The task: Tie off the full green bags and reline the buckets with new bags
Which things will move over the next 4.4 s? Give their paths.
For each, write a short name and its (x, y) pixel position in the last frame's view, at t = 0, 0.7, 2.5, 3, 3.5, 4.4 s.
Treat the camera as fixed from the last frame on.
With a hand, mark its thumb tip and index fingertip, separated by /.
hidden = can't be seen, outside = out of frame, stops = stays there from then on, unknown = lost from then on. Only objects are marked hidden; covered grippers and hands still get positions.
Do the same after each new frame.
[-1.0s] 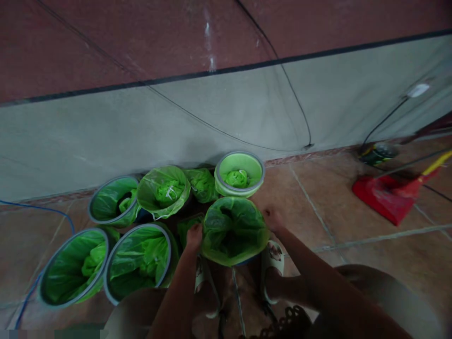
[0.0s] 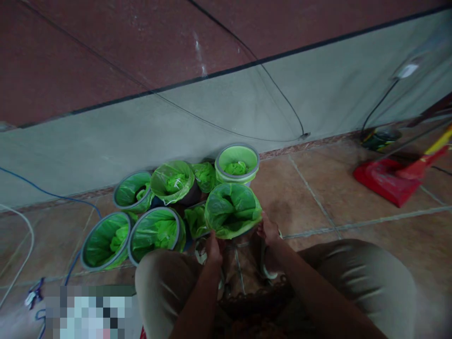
green plastic bin liner: (232, 211) (231, 210) (242, 210) (244, 211) (246, 213) (241, 217)
dark round bucket: (233, 215) (233, 215) (241, 211) (242, 211) (244, 213) (237, 215)
left hand: (214, 230)/(217, 235) (226, 235)/(222, 236) (217, 200)/(214, 195) (220, 201)/(218, 198) stops
right hand: (261, 214)/(260, 221) (253, 227)/(253, 225) unknown

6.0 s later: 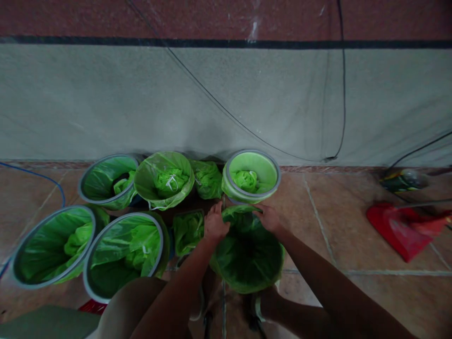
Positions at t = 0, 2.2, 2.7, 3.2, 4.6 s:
left hand: (227, 223)/(221, 203) (211, 223)/(211, 221) (217, 212)/(220, 213) (224, 221)/(223, 222) (222, 219)/(223, 201)

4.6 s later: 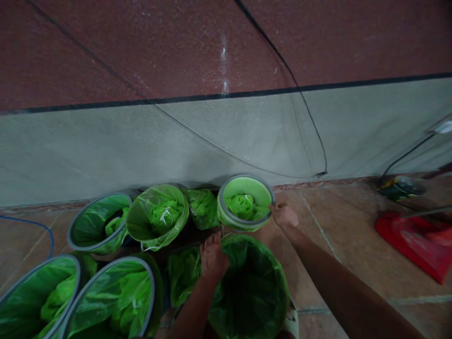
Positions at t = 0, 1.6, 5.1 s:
green plastic bin liner: (249, 286) (244, 282) outside
dark round bucket: (249, 289) (249, 289) outside
grey bucket rim ring: (246, 199) (245, 285) hidden
left hand: (220, 254)/(220, 233) (206, 276)/(205, 272) outside
right hand: (271, 206)/(276, 209) (281, 272)/(282, 271) unknown

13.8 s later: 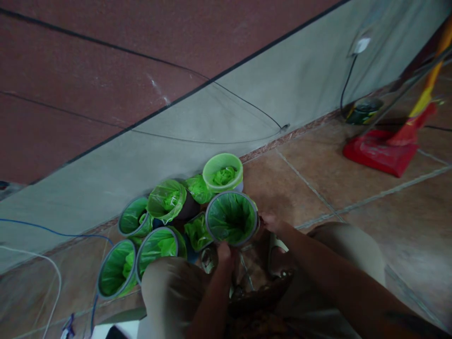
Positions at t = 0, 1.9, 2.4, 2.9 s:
left hand: (227, 240)/(230, 242) (253, 212)/(255, 210) (255, 214)/(257, 215) unknown
right hand: (257, 213)/(256, 216) (264, 207)/(264, 205) (257, 206)/(258, 206) (254, 203)/(257, 206)

